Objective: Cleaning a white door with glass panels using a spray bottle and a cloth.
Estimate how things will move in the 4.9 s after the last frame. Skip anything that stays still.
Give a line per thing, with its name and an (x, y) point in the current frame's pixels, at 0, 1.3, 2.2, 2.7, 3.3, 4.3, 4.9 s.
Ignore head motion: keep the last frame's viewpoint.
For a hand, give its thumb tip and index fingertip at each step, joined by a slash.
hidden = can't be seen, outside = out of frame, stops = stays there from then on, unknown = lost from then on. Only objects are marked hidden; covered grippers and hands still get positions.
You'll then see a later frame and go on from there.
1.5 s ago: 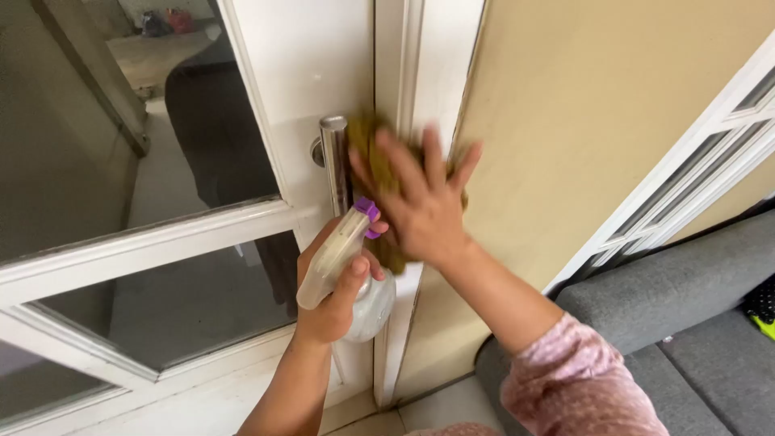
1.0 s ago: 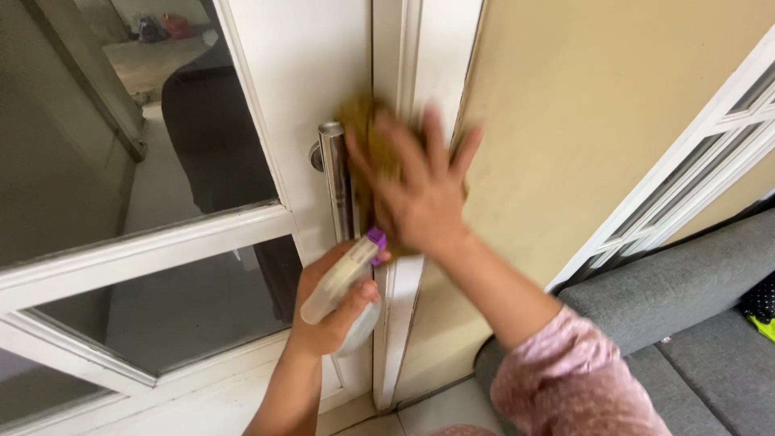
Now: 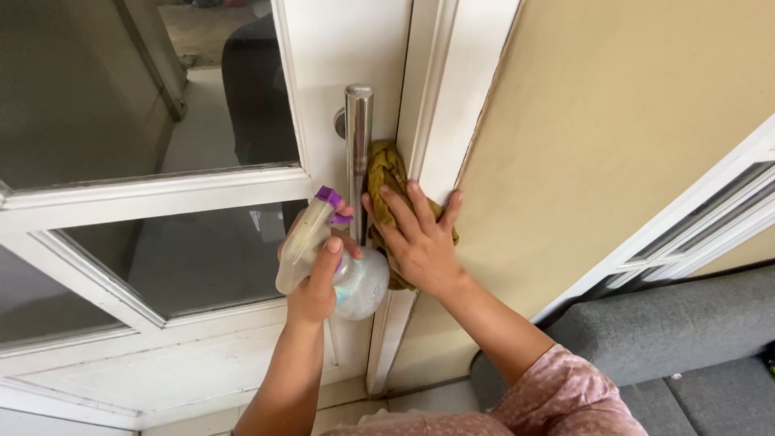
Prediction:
mustard yellow cloth: (395, 208) (414, 144) (395, 237) (391, 202) (395, 225) (395, 178) (406, 175)
clear spray bottle with purple nozzle: (337, 258) (354, 261) (344, 269) (364, 267) (341, 265) (347, 275) (352, 283)
left hand: (336, 237)/(336, 203) (364, 242)/(360, 200) (353, 250)/(348, 217) (383, 263)/(382, 230) (361, 255)/(363, 228) (367, 270)/(367, 238) (372, 279)/(369, 241)
right hand: (393, 220)/(372, 188) (426, 146)/(437, 93) (393, 244)/(374, 233) (384, 233)/(380, 207) (393, 233)/(380, 224) (382, 189)/(376, 175) (414, 186)/(432, 139)

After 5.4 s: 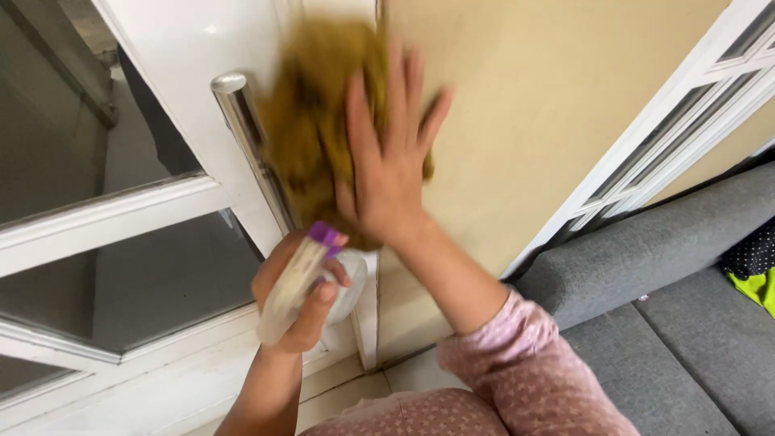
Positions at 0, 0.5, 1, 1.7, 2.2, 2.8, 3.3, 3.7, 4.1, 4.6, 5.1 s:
mustard yellow cloth: (333, 131) (325, 115) (333, 131) (353, 229) (336, 217) (337, 250) (382, 235) (370, 283) (320, 238) (266, 220) (296, 232)
clear spray bottle with purple nozzle: (315, 286) (308, 278) (301, 280) (304, 292) (279, 277) (280, 302) (289, 290) (275, 307) (213, 309) (186, 317) (214, 298)
left hand: (332, 283)/(331, 236) (311, 270)/(309, 230) (311, 274)/(307, 234) (319, 271)/(318, 240) (287, 263)/(282, 229) (299, 286)/(294, 257) (310, 275)/(304, 243) (290, 290)/(282, 262) (209, 299)/(193, 258) (185, 309)/(161, 266) (231, 286)/(218, 242)
right hand: (346, 151)/(357, 79) (325, 146)/(345, 67) (329, 172)/(354, 110) (351, 246)/(361, 223) (335, 235)/(334, 210) (341, 264)/(322, 248) (356, 255)/(343, 241) (366, 307)/(356, 297) (329, 257)/(316, 215) (270, 244)/(279, 197) (286, 248)/(306, 206)

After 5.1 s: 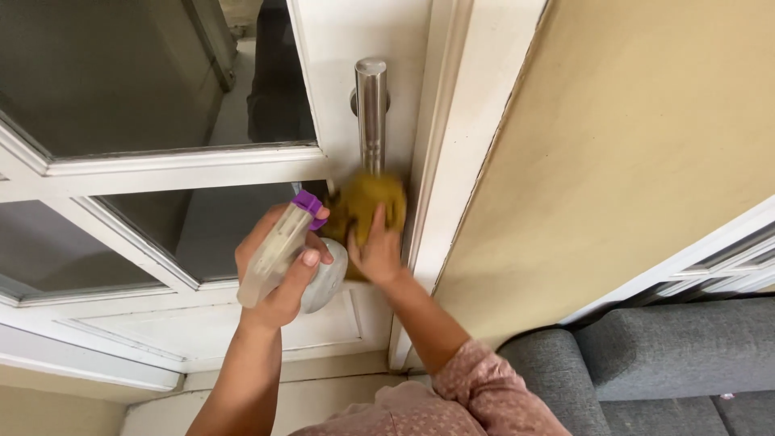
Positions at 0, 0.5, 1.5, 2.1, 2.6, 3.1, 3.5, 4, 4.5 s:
mustard yellow cloth: (366, 218) (357, 201) (374, 147) (375, 156) (377, 187) (379, 187) (386, 215) (360, 214) (332, 218)
clear spray bottle with purple nozzle: (297, 257) (293, 254) (299, 256) (320, 251) (320, 258) (316, 261) (334, 262) (352, 294) (374, 259)
left hand: (314, 251)/(310, 208) (304, 243)/(304, 204) (313, 250)/(314, 215) (339, 241)/(344, 211) (339, 247)/(341, 215) (334, 248)/(337, 219) (356, 252)/(356, 223) (355, 253)/(363, 222) (331, 241)/(313, 180)
right hand: (353, 230)/(382, 196) (348, 221)/(367, 179) (351, 156)/(351, 145) (355, 183)/(353, 167) (359, 210)/(354, 190) (362, 218)/(354, 191) (349, 247)/(361, 215) (369, 290)/(372, 242) (368, 278)/(394, 201)

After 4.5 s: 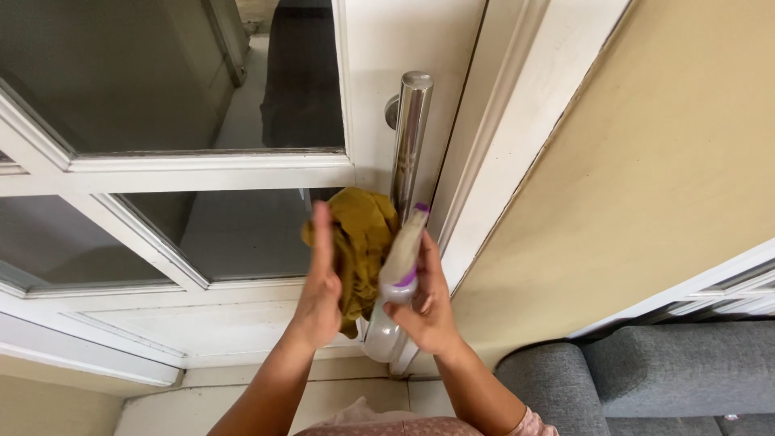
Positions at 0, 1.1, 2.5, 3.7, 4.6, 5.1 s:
mustard yellow cloth: (358, 248) (393, 187) (402, 164) (401, 164) (384, 221) (385, 169)
clear spray bottle with purple nozzle: (397, 288) (431, 266) (422, 283) (439, 274) (433, 278) (436, 285)
left hand: (358, 274)/(339, 207) (392, 196)/(399, 171) (408, 161)/(410, 142) (409, 158)/(408, 154) (380, 237)/(395, 220) (377, 178)/(392, 146)
right hand: (391, 308)/(418, 227) (422, 268)/(428, 210) (421, 289)/(419, 236) (439, 278)/(439, 224) (430, 279)/(431, 228) (430, 284)/(433, 235)

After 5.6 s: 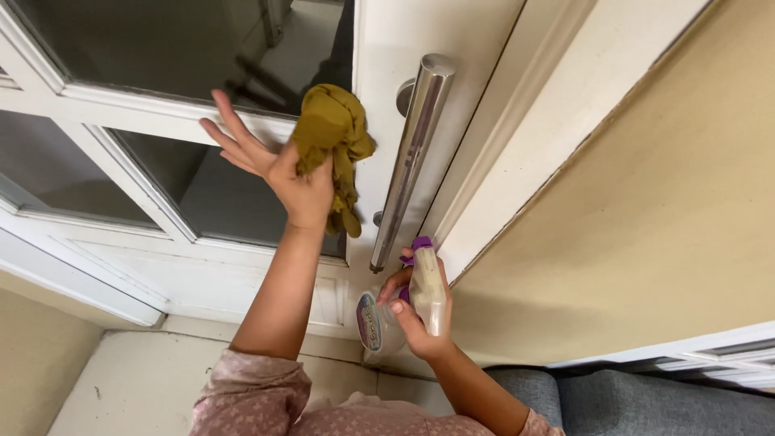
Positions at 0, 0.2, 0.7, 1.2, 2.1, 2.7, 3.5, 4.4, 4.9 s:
mustard yellow cloth: (332, 145) (366, 205) (358, 229) (388, 191) (380, 174) (316, 171) (351, 276) (397, 145) (401, 172)
clear spray bottle with purple nozzle: (406, 300) (401, 301) (394, 296) (394, 299) (392, 304) (409, 318) (428, 284) (438, 301) (439, 271)
left hand: (327, 138)/(325, 149) (360, 209)/(373, 200) (348, 245)/(351, 225) (375, 187)/(393, 166) (382, 230)/(390, 228) (268, 206)/(285, 182) (352, 315)/(345, 270) (434, 178)/(367, 109) (439, 193)/(421, 164)
right hand: (391, 298)/(407, 249) (388, 300)/(405, 252) (381, 293)/(399, 243) (378, 299)/(403, 244) (361, 312)/(386, 258) (390, 319)/(418, 261) (384, 292)/(424, 237) (419, 294)/(453, 256) (415, 273)/(434, 210)

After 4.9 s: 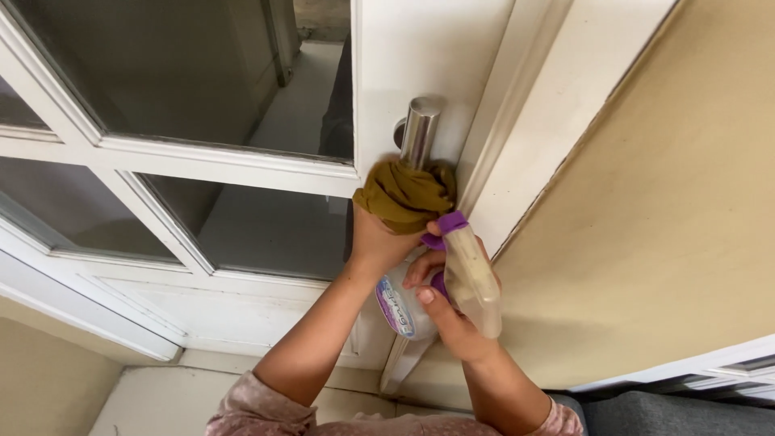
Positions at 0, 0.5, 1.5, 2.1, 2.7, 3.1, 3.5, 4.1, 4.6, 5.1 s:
mustard yellow cloth: (406, 194) (410, 194) (369, 178) (327, 166) (294, 154) (330, 166) (317, 167) (331, 165) (337, 171) (335, 171)
clear spray bottle with purple nozzle: (442, 283) (432, 305) (402, 308) (386, 298) (369, 295) (361, 281) (366, 285) (387, 293) (397, 301) (371, 302)
left hand: (441, 212)/(424, 186) (442, 216)/(431, 193) (372, 194)/(353, 165) (345, 177)/(316, 147) (322, 175)/(285, 135) (346, 181)/(314, 143) (338, 178)/(302, 145) (353, 179)/(316, 145) stops
right hand: (420, 286)/(436, 228) (418, 302)/(426, 266) (385, 300)/(399, 271) (367, 291)/(375, 256) (348, 288)/(353, 255) (348, 278)/(353, 242) (349, 283)/(349, 253) (374, 301)/(367, 270) (383, 305)/(379, 274) (357, 302)/(354, 272)

